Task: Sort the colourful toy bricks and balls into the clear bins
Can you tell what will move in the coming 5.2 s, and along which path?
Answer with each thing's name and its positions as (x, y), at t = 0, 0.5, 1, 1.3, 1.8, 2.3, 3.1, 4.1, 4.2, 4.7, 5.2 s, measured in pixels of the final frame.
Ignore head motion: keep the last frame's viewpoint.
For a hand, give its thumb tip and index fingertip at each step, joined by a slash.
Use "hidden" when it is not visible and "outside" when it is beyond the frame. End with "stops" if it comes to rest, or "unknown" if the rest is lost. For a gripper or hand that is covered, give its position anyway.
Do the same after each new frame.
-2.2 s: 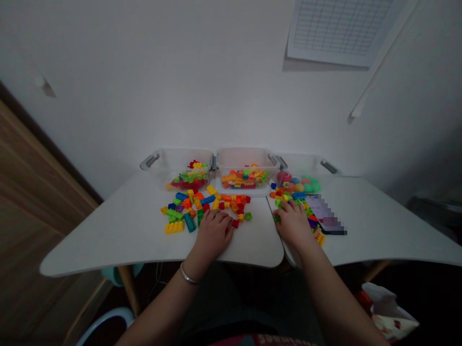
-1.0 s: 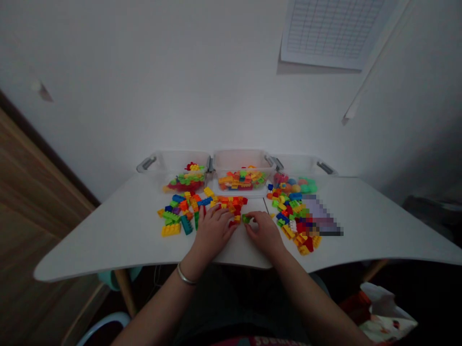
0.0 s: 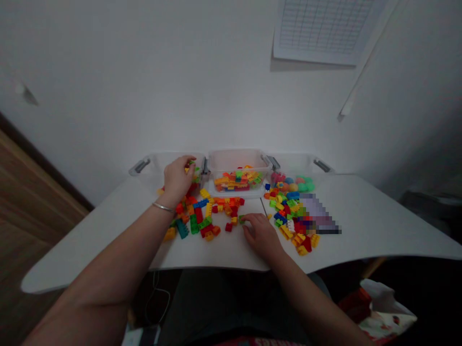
small yellow brick: (234, 220) (234, 220) (234, 220) (235, 220) (236, 219) (238, 218) (220, 165) hidden hidden hidden hidden
left hand: (195, 167)/(196, 161) (190, 167)/(188, 173) (209, 190)/(209, 180) (234, 225)/(238, 218) (236, 223)/(237, 219) (235, 221)/(240, 214) (221, 168)/(221, 163) (225, 171)/(229, 164) (224, 172)/(228, 159) (230, 214)/(235, 213) (228, 215)/(231, 214)

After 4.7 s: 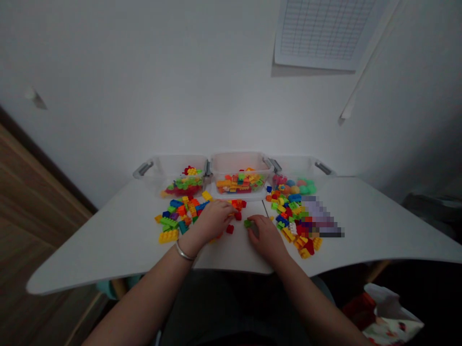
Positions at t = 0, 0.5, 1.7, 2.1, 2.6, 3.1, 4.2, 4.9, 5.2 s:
rounded green toy piece: (248, 224) (248, 224) (248, 224) (248, 222) (246, 221) (246, 222) (240, 217) (222, 172) (226, 164)
yellow-orange brick: (230, 213) (230, 214) (220, 186) (227, 167) hidden hidden hidden hidden hidden
left hand: (232, 216)/(237, 215) (230, 217)/(233, 216) (224, 186)/(224, 178) (225, 169)/(230, 163) (234, 178)/(234, 171) (233, 183)/(235, 169) (242, 219)/(243, 213) (224, 177)/(223, 168) (227, 167)/(228, 162)

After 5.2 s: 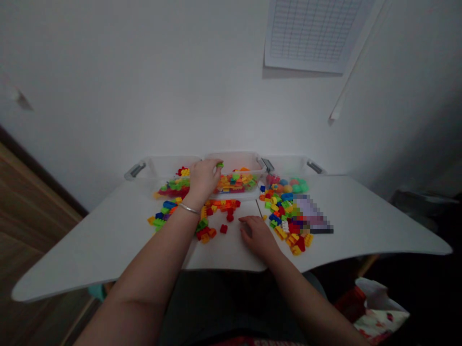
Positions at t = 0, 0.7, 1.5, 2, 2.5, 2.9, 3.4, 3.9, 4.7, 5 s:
small orange brick: hidden hidden hidden (246, 224) (243, 222) (178, 172) hidden hidden hidden hidden
left hand: (220, 168)/(221, 163) (230, 184)/(231, 172) (233, 222)/(237, 212) (236, 223)/(240, 216) (245, 223)/(244, 219) (182, 175)/(180, 169) (178, 174)/(179, 178) (222, 199)/(221, 185) (234, 222)/(237, 208) (234, 223)/(236, 210)
right hand: (243, 229)/(239, 221) (244, 229)/(239, 221) (263, 220)/(258, 218) (247, 224)/(242, 224) (248, 224)/(245, 223) (252, 223)/(246, 218) (249, 227)/(242, 226) (250, 226)/(243, 224) (266, 209)/(265, 205) (269, 203)/(267, 203)

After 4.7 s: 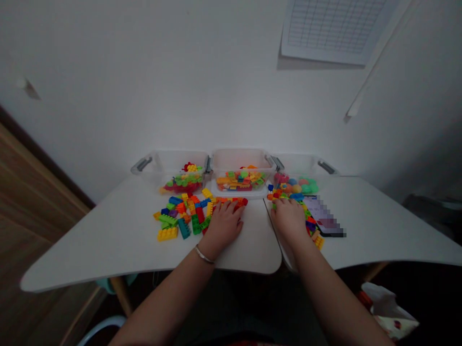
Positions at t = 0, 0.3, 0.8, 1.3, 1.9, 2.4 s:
small lime green brick: hidden hidden hidden hidden (273, 214) (264, 211)
right hand: (274, 208)/(274, 204) (278, 203)/(276, 202) (253, 208)/(254, 204) (273, 221)/(275, 210) (274, 219)/(276, 208) (273, 212)/(271, 208)

